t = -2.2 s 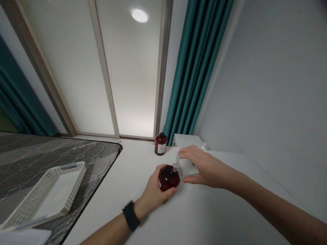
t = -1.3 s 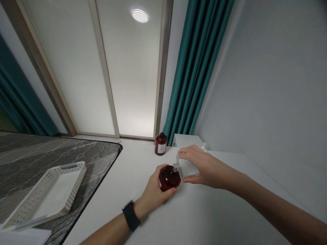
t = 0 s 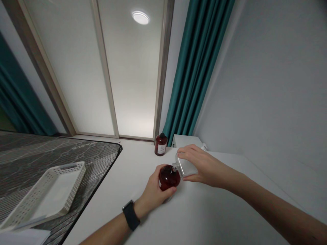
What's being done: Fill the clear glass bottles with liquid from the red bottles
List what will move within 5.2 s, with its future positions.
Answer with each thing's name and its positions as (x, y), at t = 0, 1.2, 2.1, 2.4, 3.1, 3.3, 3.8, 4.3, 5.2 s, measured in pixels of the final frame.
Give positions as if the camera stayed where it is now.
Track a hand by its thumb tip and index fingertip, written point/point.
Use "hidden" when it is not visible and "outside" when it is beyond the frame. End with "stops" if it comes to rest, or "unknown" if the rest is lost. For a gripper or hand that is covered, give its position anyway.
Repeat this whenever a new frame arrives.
right hand: (183, 181)/(175, 161) (184, 178)/(173, 156) (184, 175)/(172, 156) (184, 175)/(172, 156) (184, 175)/(171, 156) (184, 175)/(171, 156) (185, 175)/(171, 157) (186, 175)/(172, 157) (184, 170)/(171, 155)

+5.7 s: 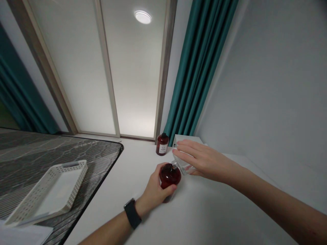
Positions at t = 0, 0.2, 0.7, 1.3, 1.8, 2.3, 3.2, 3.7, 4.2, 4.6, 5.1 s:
clear square glass bottle: (184, 162) (183, 162) (182, 161) (182, 161) (182, 161) (182, 161) (188, 161) (188, 162) (181, 150) (173, 144) (164, 144)
left hand: (175, 185)/(169, 166) (175, 185)/(169, 165) (175, 185)/(169, 165) (175, 185)/(169, 166) (174, 185)/(169, 166) (174, 184)/(169, 166) (174, 184)/(168, 165) (177, 186)/(170, 167) (163, 157)/(165, 151) (169, 143)/(167, 134) (162, 145)/(158, 136)
right hand: (186, 169)/(173, 154) (186, 168)/(172, 154) (186, 170)/(171, 154) (186, 169)/(170, 155) (186, 169)/(169, 156) (183, 164)/(169, 156) (185, 170)/(184, 146) (185, 162)/(189, 154) (179, 158)/(184, 143) (173, 154)/(177, 134) (166, 194)/(175, 160)

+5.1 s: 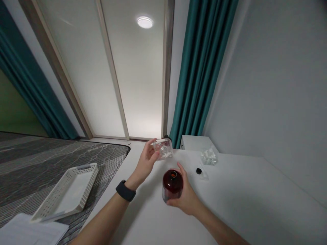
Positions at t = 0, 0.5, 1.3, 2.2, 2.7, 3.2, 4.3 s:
dark red round bottle: (173, 186) (174, 178) stops
clear square glass bottle: (162, 148) (160, 153) (165, 152) (178, 152) stops
left hand: (160, 150)/(157, 140) (158, 156)/(154, 146) (163, 155)/(159, 143) (172, 162)/(175, 142) stops
right hand: (166, 201)/(177, 164) (169, 186)/(175, 163) (184, 162)/(181, 151) (184, 161)/(183, 140) stops

